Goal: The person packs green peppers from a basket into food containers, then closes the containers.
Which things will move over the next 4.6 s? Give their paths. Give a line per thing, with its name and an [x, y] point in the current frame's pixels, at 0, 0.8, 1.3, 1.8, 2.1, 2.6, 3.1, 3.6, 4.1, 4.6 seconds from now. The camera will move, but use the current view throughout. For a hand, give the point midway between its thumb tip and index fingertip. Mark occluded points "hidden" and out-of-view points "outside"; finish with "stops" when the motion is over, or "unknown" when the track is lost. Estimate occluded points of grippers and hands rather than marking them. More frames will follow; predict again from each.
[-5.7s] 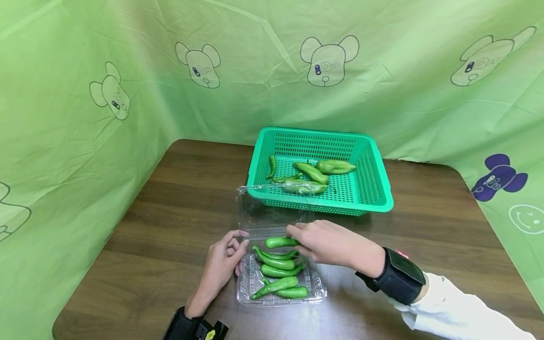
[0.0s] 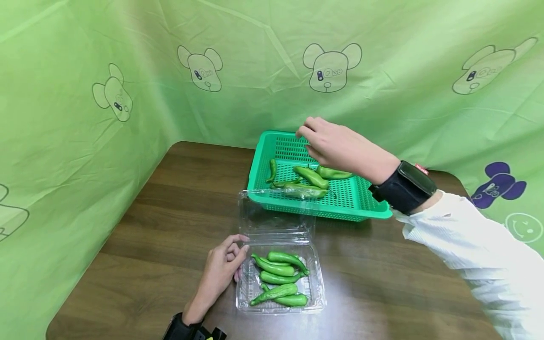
right hand: [308, 142] [296, 160] [295, 167] [291, 171] [289, 171] [289, 174] [285, 177] stops

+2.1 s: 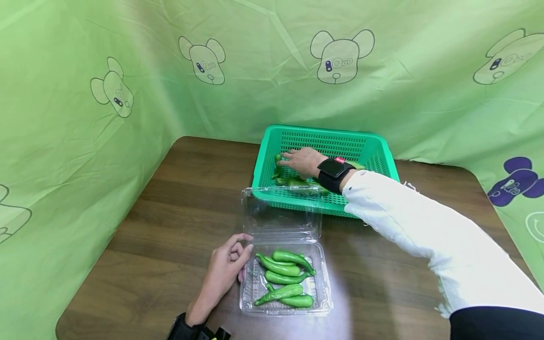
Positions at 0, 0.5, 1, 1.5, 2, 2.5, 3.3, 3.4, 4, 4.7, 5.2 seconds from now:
pair of slender green peppers: [280, 175] [280, 175] [280, 175] [282, 175] [284, 177] [283, 177] [286, 170] [288, 169] [296, 155] [320, 150] [329, 168]
right hand: [296, 168] [295, 171] [291, 174] [288, 175] [289, 178] [292, 177] [293, 171] [294, 170] [303, 160] [330, 157] [337, 177]

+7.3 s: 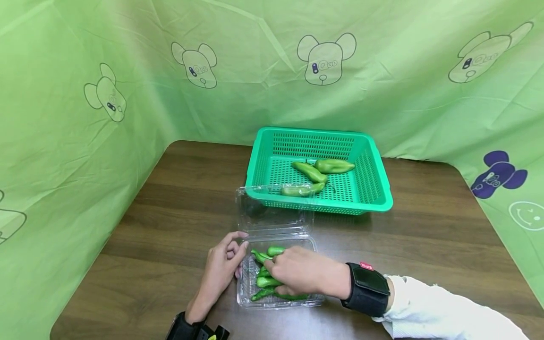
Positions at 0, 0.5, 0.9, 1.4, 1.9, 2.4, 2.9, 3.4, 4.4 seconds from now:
right hand: [280, 286] [277, 288] [277, 286] [278, 287] [278, 283] [277, 283] [277, 287] [276, 290] [305, 203]

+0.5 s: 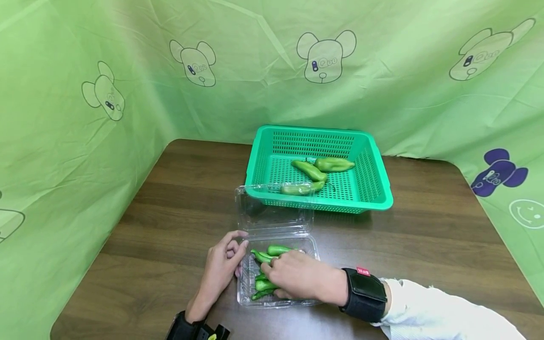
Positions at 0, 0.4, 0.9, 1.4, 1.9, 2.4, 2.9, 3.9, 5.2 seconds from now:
right hand: [277, 287] [277, 285] [278, 286] [278, 282] [277, 282] [277, 286] [276, 289] [305, 203] [325, 136]

